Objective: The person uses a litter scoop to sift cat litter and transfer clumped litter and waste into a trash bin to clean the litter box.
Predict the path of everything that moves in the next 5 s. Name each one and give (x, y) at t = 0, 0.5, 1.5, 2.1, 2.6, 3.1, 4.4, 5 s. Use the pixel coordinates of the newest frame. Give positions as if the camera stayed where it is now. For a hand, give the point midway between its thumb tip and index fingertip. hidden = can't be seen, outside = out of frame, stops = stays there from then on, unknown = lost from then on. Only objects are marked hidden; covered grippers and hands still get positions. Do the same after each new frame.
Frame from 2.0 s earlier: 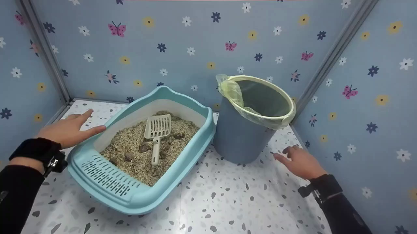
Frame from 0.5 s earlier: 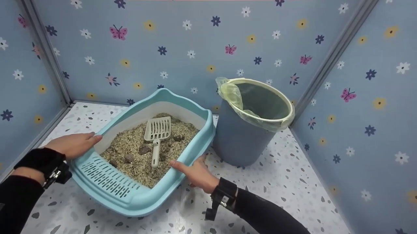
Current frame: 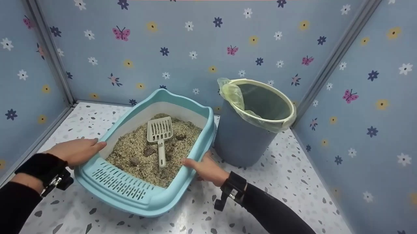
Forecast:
light blue litter box: (149, 153) (154, 154) (167, 155) stops
beige slotted litter scoop: (160, 135) (160, 135) (160, 135) (160, 135) (160, 135) (164, 135) (168, 135) (194, 163)
left hand: (96, 137) (103, 144) (118, 165) (116, 158) (115, 134) (123, 137) stops
right hand: (184, 152) (193, 153) (206, 150) (208, 152) (209, 162) (180, 158) (183, 142) (208, 147)

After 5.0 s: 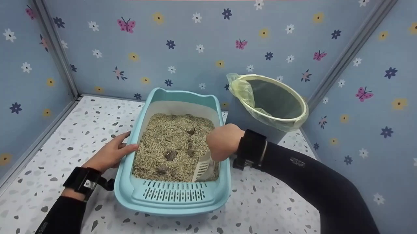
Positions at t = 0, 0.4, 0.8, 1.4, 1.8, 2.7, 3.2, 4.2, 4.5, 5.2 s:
beige slotted litter scoop: (205, 166) (211, 169) (210, 171) (204, 169) (192, 169) (166, 168) (162, 169) (159, 164) (165, 152) (186, 134)
small brown litter clump: (162, 170) (162, 170) (162, 170) (162, 170) (162, 170) (139, 169) (138, 170) (152, 166) (161, 152) (181, 133)
right hand: (216, 146) (213, 149) (210, 152) (212, 154) (199, 164) (172, 169) (170, 171) (176, 165) (184, 155) (201, 145)

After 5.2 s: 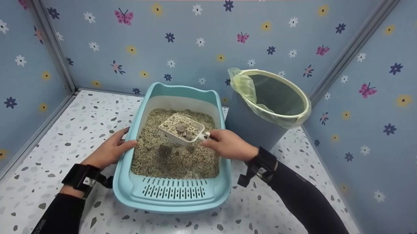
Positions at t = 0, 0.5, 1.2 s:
beige slotted litter scoop: (186, 130) (190, 140) (194, 145)
small brown litter clump: (181, 130) (188, 139) (192, 148)
right hand: (201, 142) (208, 147) (212, 151)

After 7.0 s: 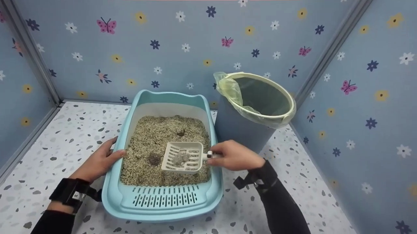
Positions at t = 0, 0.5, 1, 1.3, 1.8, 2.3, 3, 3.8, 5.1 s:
beige slotted litter scoop: hidden hidden (194, 155) (189, 158) (194, 145) (219, 105) (251, 85) (260, 91) (257, 92)
small brown litter clump: hidden hidden (186, 158) (181, 160) (187, 147) (213, 104) (247, 85) (254, 91) hidden

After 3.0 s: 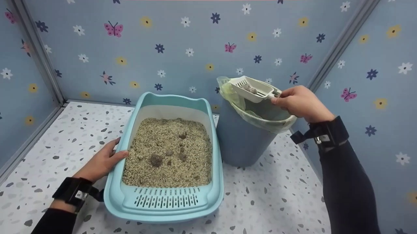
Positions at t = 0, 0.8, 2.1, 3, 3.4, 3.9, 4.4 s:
beige slotted litter scoop: (253, 90) (262, 95) (260, 97) (226, 115) (197, 154) (206, 166) (207, 164)
small brown litter clump: (250, 90) (256, 96) hidden hidden hidden hidden hidden
right hand: (270, 102) (271, 106) (278, 103) (244, 120) (211, 146) (196, 138) (191, 137)

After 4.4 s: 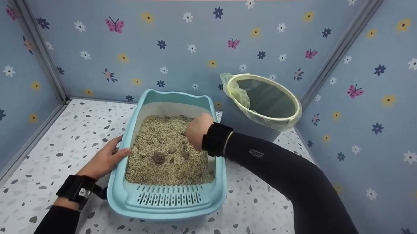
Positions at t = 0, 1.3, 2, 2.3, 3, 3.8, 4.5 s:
beige slotted litter scoop: (210, 162) (199, 157) (196, 159) (188, 160) (165, 162) (154, 161) (152, 161)
large brown litter clump: (159, 157) (159, 157) (159, 157) (156, 158) (143, 157) stops
right hand: (194, 134) (205, 137) (201, 143) (195, 146) (176, 155) (162, 154) (167, 158)

